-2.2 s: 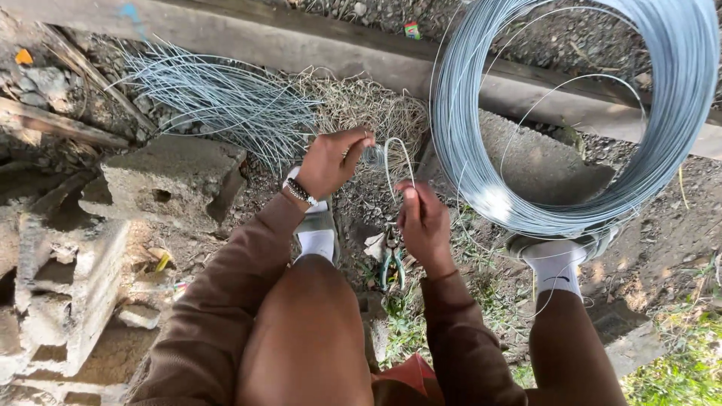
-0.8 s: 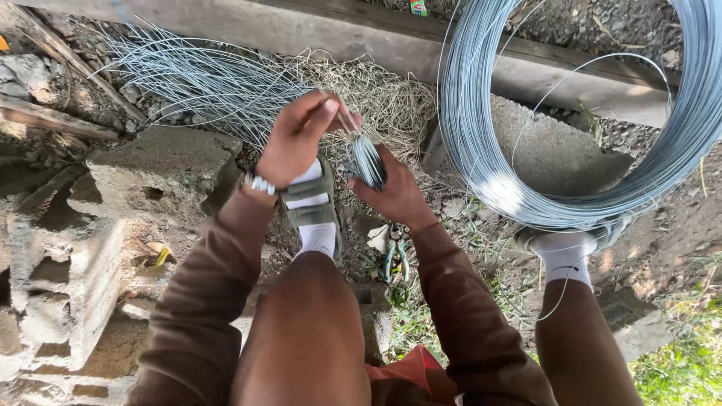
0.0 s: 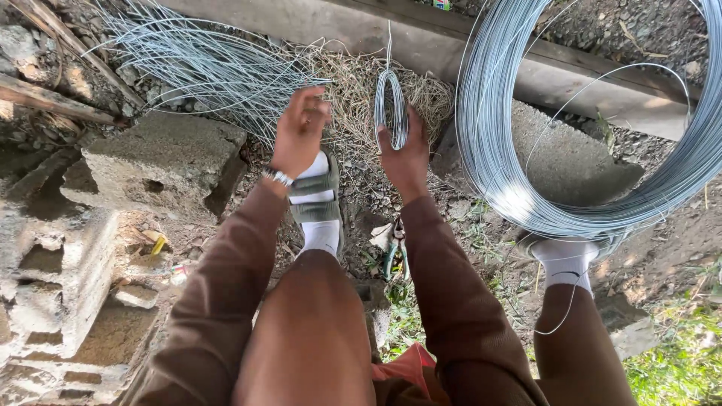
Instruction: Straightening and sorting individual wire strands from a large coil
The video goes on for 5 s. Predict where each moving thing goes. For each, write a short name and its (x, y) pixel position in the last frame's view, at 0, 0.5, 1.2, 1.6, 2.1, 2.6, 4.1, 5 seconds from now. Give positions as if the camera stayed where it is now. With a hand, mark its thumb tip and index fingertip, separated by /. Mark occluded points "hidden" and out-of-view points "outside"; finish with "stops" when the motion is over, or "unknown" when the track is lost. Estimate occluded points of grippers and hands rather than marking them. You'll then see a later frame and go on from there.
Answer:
bundle of bent wire loops: (389, 111) (389, 145) stops
short silver wire strand: hidden hidden hidden (586, 238) outside (685, 307) (706, 355) outside
left hand: (324, 104)/(324, 86) (277, 133)/(268, 108) (331, 138)/(343, 123) (491, 288)/(485, 276) (713, 326)/(696, 310) outside/(695, 281) (689, 355)/(708, 364) outside
right hand: (380, 125)/(409, 105) (393, 170)/(408, 150) (384, 203)/(388, 156) (647, 250)/(649, 228) outside (700, 325)/(717, 323) (692, 347)/(708, 359) outside

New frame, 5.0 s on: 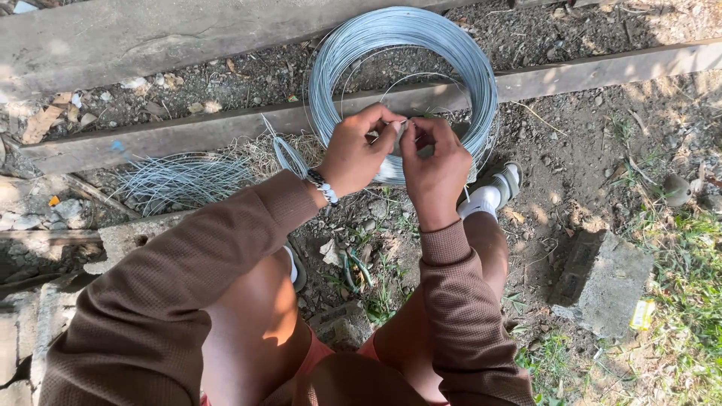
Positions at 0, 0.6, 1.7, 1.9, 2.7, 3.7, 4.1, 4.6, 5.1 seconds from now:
short silver wire strand: (403, 122) (403, 133) (407, 122) (398, 118) (381, 128) (388, 91) (364, 99) (364, 99) (366, 108)
left hand: (394, 123)/(403, 121) (395, 132)/(400, 135) (397, 106)/(419, 121) (387, 100)/(418, 126) (382, 77)/(381, 119) (380, 79)/(399, 108) (346, 61)/(374, 126) (350, 57)/(368, 125) (348, 66)/(378, 125)
right hand: (411, 128)/(413, 127) (412, 138)/(410, 141) (427, 138)/(410, 143) (410, 139)/(400, 143) (385, 145)/(373, 154) (391, 139)/(379, 147) (377, 147)/(365, 156) (377, 147)/(364, 157) (378, 156)/(363, 165)

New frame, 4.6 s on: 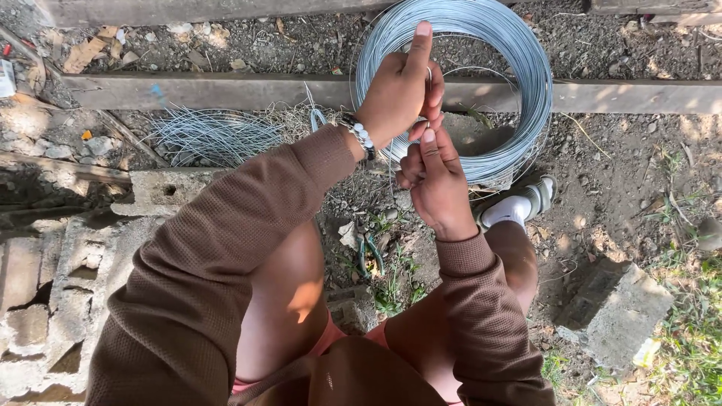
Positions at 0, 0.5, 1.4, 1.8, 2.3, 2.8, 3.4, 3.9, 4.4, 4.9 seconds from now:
short silver wire strand: (430, 77) (429, 87) (441, 107) (452, 94) (446, 98) (435, 82) (428, 86) (426, 85) (445, 62) (334, 92)
left hand: (427, 27)/(428, 106) (424, 37)/(438, 109) (453, 56)/(435, 122) (452, 80)/(452, 110) (447, 78)/(430, 108) (433, 69)/(423, 109) (430, 64)/(415, 99) (425, 68)/(414, 103) (424, 102)/(422, 121) (333, 124)/(336, 132)
right hand: (430, 132)/(414, 140) (427, 142)/(411, 148) (423, 143)/(412, 156) (434, 134)/(416, 145) (433, 137)/(421, 152) (417, 150)/(390, 148) (411, 150)/(399, 158) (421, 151)/(410, 149) (436, 137)/(423, 134) (361, 137)/(357, 132)

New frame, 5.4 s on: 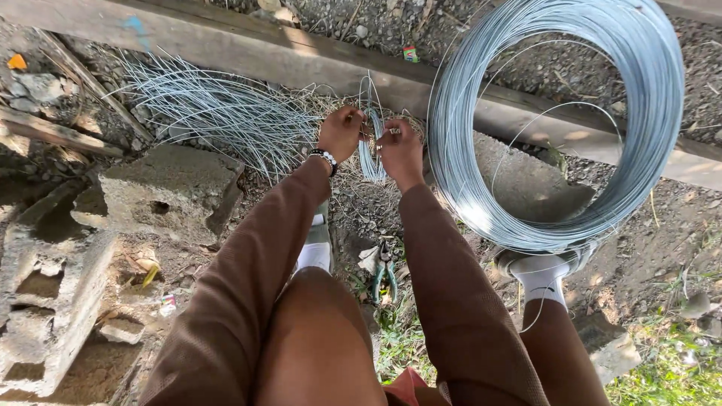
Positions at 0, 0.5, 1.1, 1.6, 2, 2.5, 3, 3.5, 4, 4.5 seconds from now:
short silver wire strand: hidden hidden hidden (587, 325) outside (681, 246) (719, 249) (684, 239) outside outside
left hand: (360, 111)/(367, 119) (292, 98)/(289, 84) (284, 73)/(282, 82) (554, 325)/(557, 311) outside/(702, 360) (633, 229)/(639, 205) (673, 238)/(651, 211) (668, 250)/(652, 214) outside/(651, 234) (680, 289)/(642, 273)
right hand: (387, 133)/(384, 130) (385, 197)/(384, 191) (411, 212)/(410, 204) (610, 360)/(605, 332) outside outside outside outside outside outside

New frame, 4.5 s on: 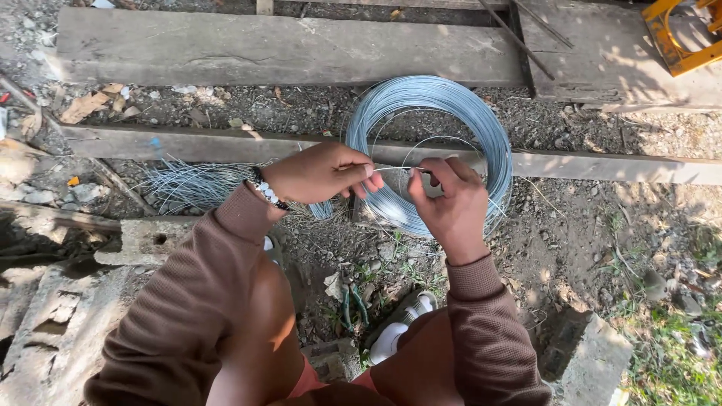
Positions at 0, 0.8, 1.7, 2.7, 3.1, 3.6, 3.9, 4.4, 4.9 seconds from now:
short silver wire strand: (393, 168) (399, 170) (402, 160) (407, 148) (403, 136) (395, 134) (383, 129) (374, 122) (358, 118)
left hand: (367, 171)/(375, 182) (384, 169)/(390, 172) (393, 157)/(388, 162) (390, 142)/(395, 158) (389, 134)/(398, 148) (385, 126)/(392, 138) (371, 108)/(402, 141) (359, 99)/(382, 142) (342, 87)/(363, 135)
right hand: (414, 169)/(419, 169) (398, 169)/(404, 171) (405, 162)/(407, 163) (422, 162)/(406, 166) (411, 154)/(393, 160) (401, 153)/(383, 157) (389, 161)/(370, 176) (386, 161)/(365, 183) (362, 181)/(342, 198)

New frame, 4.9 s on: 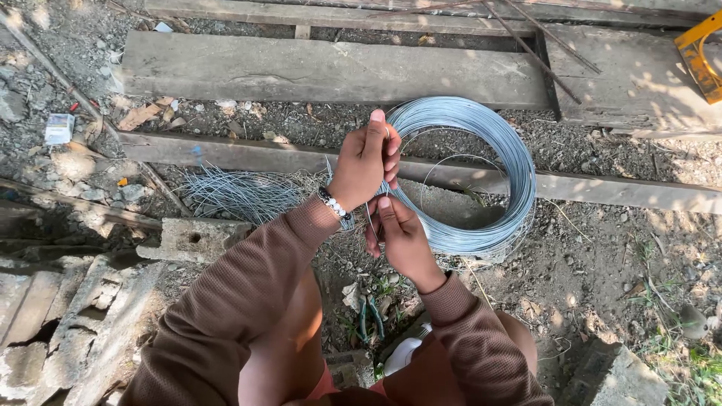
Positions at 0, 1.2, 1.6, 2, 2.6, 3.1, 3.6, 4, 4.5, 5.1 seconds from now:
short silver wire strand: (387, 141) (393, 135) (396, 142) (402, 137) (395, 137) (345, 165) (332, 181) (336, 190) hidden hidden
left hand: (374, 113)/(391, 156) (377, 111)/(394, 164) (389, 122)/(385, 162) (381, 125)/(396, 163) (386, 131)/(394, 161) (339, 196)/(339, 207) (327, 201)/(333, 212) (332, 205)/(337, 217) (294, 232)/(293, 218) (286, 219)/(287, 216)
right hand: (389, 200)/(369, 214) (385, 207)/(365, 223) (388, 206)/(380, 229) (389, 206)/(377, 225) (394, 205)/(378, 214) (352, 211)/(346, 219) (346, 207)/(342, 213) (349, 216)/(345, 220) (363, 290)/(363, 293) (367, 262)/(370, 266)

